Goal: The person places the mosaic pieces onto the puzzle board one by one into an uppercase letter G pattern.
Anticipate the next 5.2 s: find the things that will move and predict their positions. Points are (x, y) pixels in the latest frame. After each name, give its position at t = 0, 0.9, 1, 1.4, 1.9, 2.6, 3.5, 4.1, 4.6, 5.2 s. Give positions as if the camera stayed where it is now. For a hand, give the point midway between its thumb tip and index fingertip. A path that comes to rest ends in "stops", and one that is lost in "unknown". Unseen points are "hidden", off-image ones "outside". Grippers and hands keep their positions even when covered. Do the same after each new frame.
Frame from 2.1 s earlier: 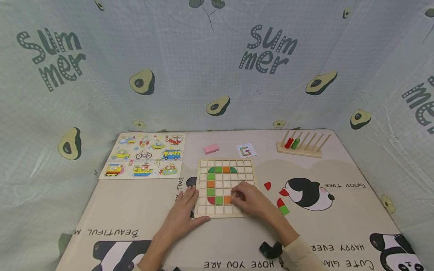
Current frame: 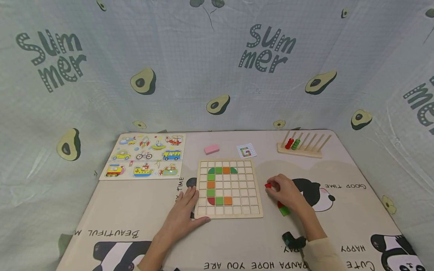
red quarter-circle mosaic piece: (269, 185) (268, 185) (268, 185) (264, 185) (253, 189) (240, 197) (236, 200) stops
right hand: (263, 187) (264, 185) (264, 184) (259, 184) (250, 189) (237, 197) (232, 201) (231, 200) (240, 194) (258, 189)

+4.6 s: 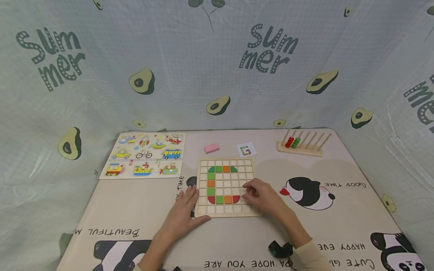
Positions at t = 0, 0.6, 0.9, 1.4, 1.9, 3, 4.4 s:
green square mosaic piece: (284, 210) (284, 210) (284, 210) (284, 210) (285, 208) (282, 198) (247, 186)
right hand: (240, 193) (258, 188) (266, 191) (273, 198) (277, 205) (278, 197) (245, 185)

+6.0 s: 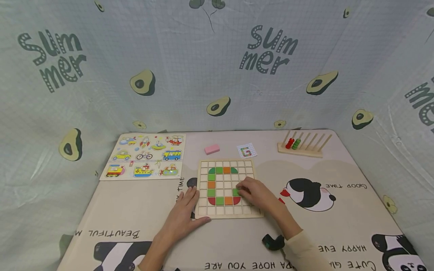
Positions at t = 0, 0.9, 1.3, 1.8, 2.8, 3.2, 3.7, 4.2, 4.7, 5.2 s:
red quarter-circle mosaic piece: hidden hidden hidden (286, 193) (286, 192) (284, 191) (277, 183) (269, 182) (258, 180) (244, 182)
right hand: (234, 191) (251, 187) (263, 187) (275, 191) (282, 193) (280, 191) (272, 184) (263, 184) (251, 181) (240, 183)

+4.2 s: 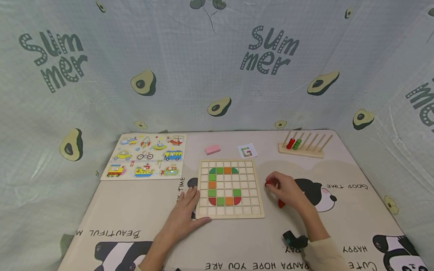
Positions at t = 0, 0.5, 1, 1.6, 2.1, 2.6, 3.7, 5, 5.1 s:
red quarter-circle mosaic piece: (269, 182) (258, 180) (245, 182) (231, 184) stops
right hand: (264, 184) (252, 182) (240, 184) (228, 183) (225, 185) (224, 185) (233, 182) (262, 187) (264, 188)

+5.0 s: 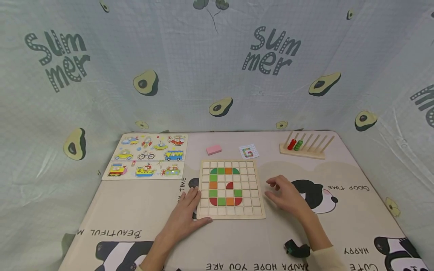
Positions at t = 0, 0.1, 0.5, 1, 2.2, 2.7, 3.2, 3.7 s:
red quarter-circle mosaic piece: hidden hidden hidden (283, 203) (277, 193) (265, 189) (256, 185) (247, 183)
right hand: (263, 188) (265, 189) (272, 196) (275, 203) (271, 195) (261, 190) (252, 187) (243, 185)

